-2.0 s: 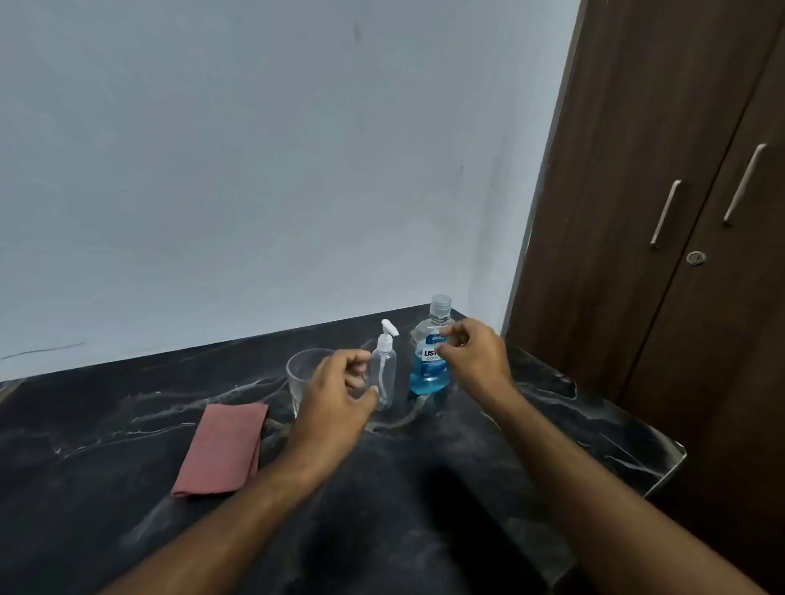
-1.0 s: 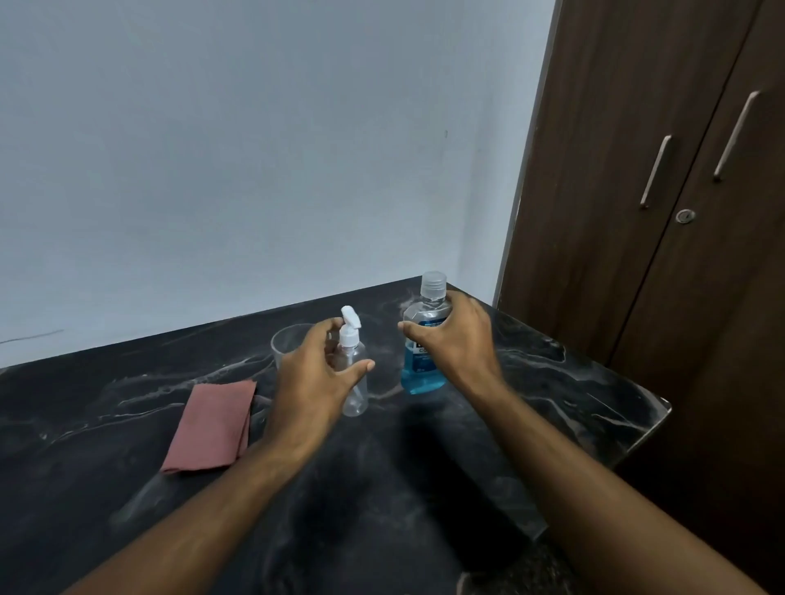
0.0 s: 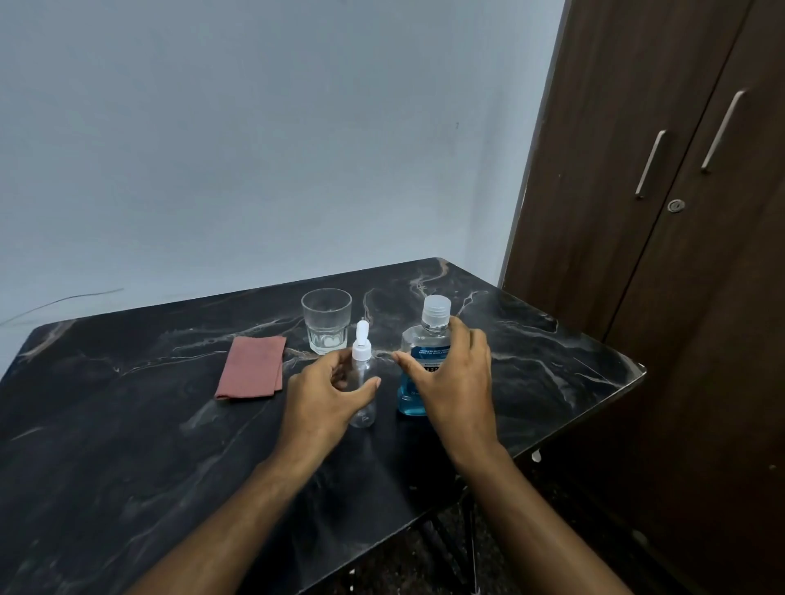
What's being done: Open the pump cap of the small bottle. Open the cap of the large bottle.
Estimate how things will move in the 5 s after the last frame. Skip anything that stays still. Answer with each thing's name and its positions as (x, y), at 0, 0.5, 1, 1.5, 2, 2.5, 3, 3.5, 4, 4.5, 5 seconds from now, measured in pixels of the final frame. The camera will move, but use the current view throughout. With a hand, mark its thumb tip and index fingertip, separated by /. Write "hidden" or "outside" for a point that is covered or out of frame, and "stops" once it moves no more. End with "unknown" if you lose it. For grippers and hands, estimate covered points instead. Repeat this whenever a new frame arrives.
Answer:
small clear plastic bottle: (362, 394) (367, 401) (357, 421) (357, 418) (342, 414) (308, 413) (299, 401) (302, 405) (329, 399) stops
white pump cap with tube: (362, 343) (372, 346) (369, 344) (363, 342) (381, 284) (354, 304) (365, 340) (373, 366) (310, 409) stops
large Listerine bottle: (426, 369) (406, 383) (406, 383) (406, 383) (406, 383) (406, 383) (406, 383) (406, 383) (406, 383) (406, 383) (442, 371)
left hand: (379, 380)/(363, 348) (383, 387)/(365, 357) (387, 394)/(379, 371) (382, 393)/(378, 379) (364, 398)/(339, 355) (320, 395)/(307, 359) (321, 391)/(279, 340) (324, 398)/(280, 345) (346, 397)/(313, 343) (352, 403)/(308, 343) (443, 345)/(426, 320)
right hand: (397, 352)/(452, 312) (369, 365)/(394, 351) (360, 358)/(358, 357) (350, 357)/(369, 336) (380, 291)/(386, 274) (358, 312)/(360, 286) (337, 382)/(327, 372) (332, 398)/(317, 381) (423, 300)/(413, 290) (422, 300)/(446, 282) (429, 303)/(447, 288)

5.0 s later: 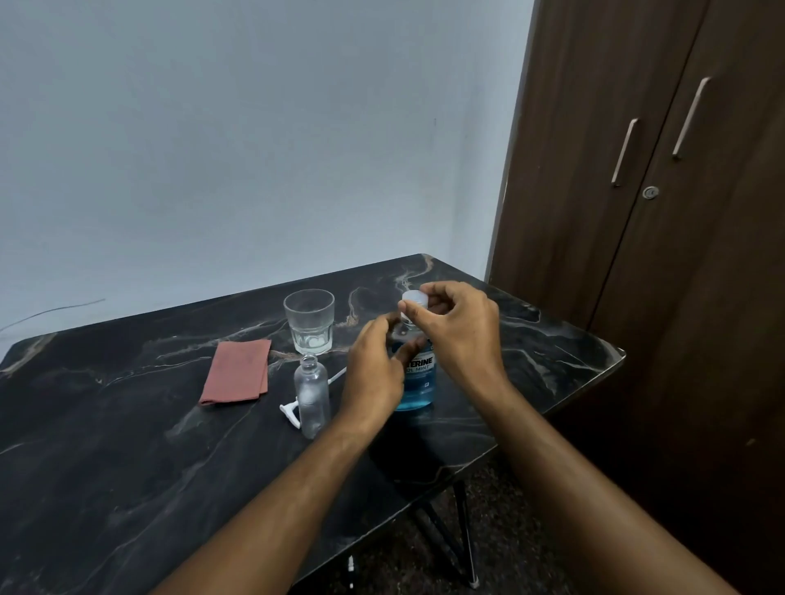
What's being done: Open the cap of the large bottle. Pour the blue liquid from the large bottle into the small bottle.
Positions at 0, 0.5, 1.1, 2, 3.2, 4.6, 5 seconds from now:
small clear plastic bottle: (312, 396) (312, 396) (312, 396) (312, 396) (322, 375) stops
large Listerine bottle: (415, 364) (413, 363) (410, 363) (415, 366) (377, 351) (357, 345) (357, 346)
translucent white screw cap: (415, 302) (414, 303) (431, 265) (457, 383) hidden hidden hidden
left hand: (422, 339)/(405, 316) (424, 338)/(410, 323) (424, 340)/(407, 322) (425, 348)/(388, 303) (347, 376)/(332, 349) (348, 389)/(330, 349) (349, 390)/(331, 352)
right hand: (405, 299)/(423, 283) (404, 309)/(425, 276) (421, 279)/(438, 249) (452, 389)/(454, 371) (379, 362)/(390, 302) (392, 362)/(371, 317) (395, 361)/(372, 317)

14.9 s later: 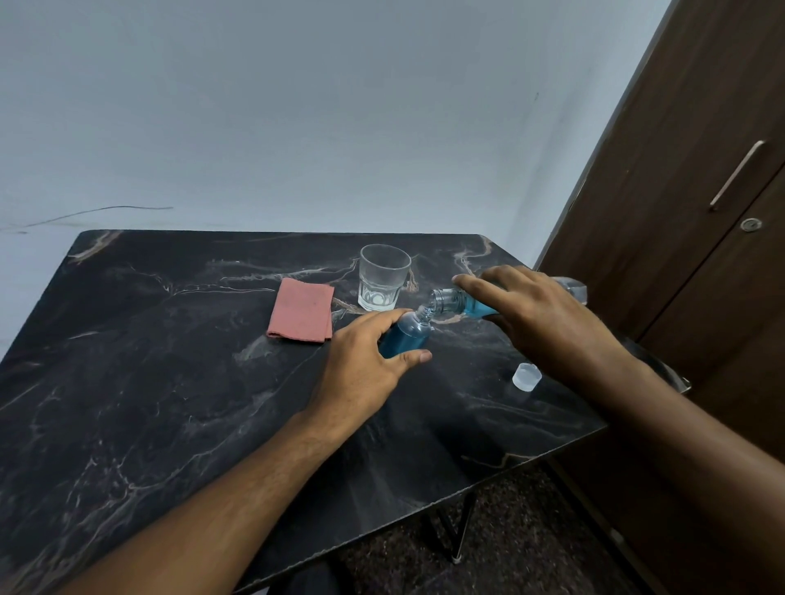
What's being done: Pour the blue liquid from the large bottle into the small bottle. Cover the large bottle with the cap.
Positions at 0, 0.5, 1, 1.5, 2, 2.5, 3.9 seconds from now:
small clear plastic bottle: (402, 339) (403, 338) (409, 345) (403, 349) (404, 353) (404, 354) hidden
large Listerine bottle: (491, 302) (489, 305) (484, 310) (486, 319) (478, 344) (476, 350) (497, 352)
translucent white screw cap: (526, 377) (526, 377) (526, 377) hidden hidden hidden (541, 292)
left hand: (429, 356)/(416, 311) (430, 354)/(416, 309) (436, 353)/(416, 308) (427, 353)/(404, 318) (426, 358)/(404, 321) (434, 369)/(400, 312) (542, 346)/(476, 294)
right hand: (494, 318)/(457, 274) (488, 324)/(462, 277) (475, 327)/(459, 275) (465, 315)/(494, 271) (465, 333)/(493, 303) (452, 352)/(495, 310) (523, 301)/(520, 255)

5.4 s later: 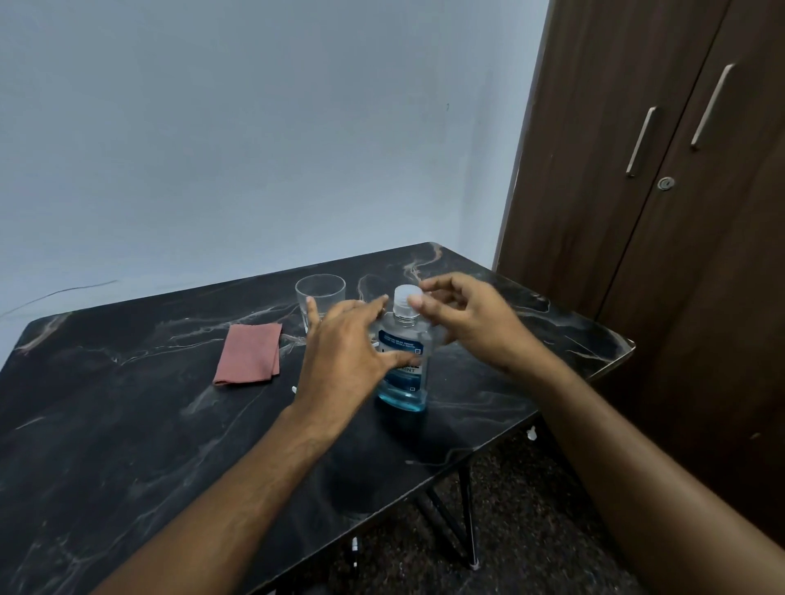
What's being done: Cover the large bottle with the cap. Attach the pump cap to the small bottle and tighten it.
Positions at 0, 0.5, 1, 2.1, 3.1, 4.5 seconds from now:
small clear plastic bottle: hidden (336, 378) (336, 377) (284, 367) (308, 377) (318, 387)
white pump cap with tube: (303, 379) (303, 379) (303, 379) (310, 381) (364, 256) (317, 333)
large Listerine bottle: (404, 358) (437, 340) (456, 337) (445, 331) stops
translucent white screw cap: (407, 301) (444, 282) (462, 280) (455, 280) stops
left hand: (423, 355)/(387, 294) (361, 355)/(325, 301) (356, 390)/(332, 353) (308, 370)/(293, 347) (330, 380)/(317, 361) (340, 390)/(324, 362)
right hand: (410, 300)/(418, 294) (430, 321)/(444, 302) (448, 316)/(470, 291) (332, 389)/(307, 361) (368, 261)/(378, 249) (330, 338)/(321, 329)

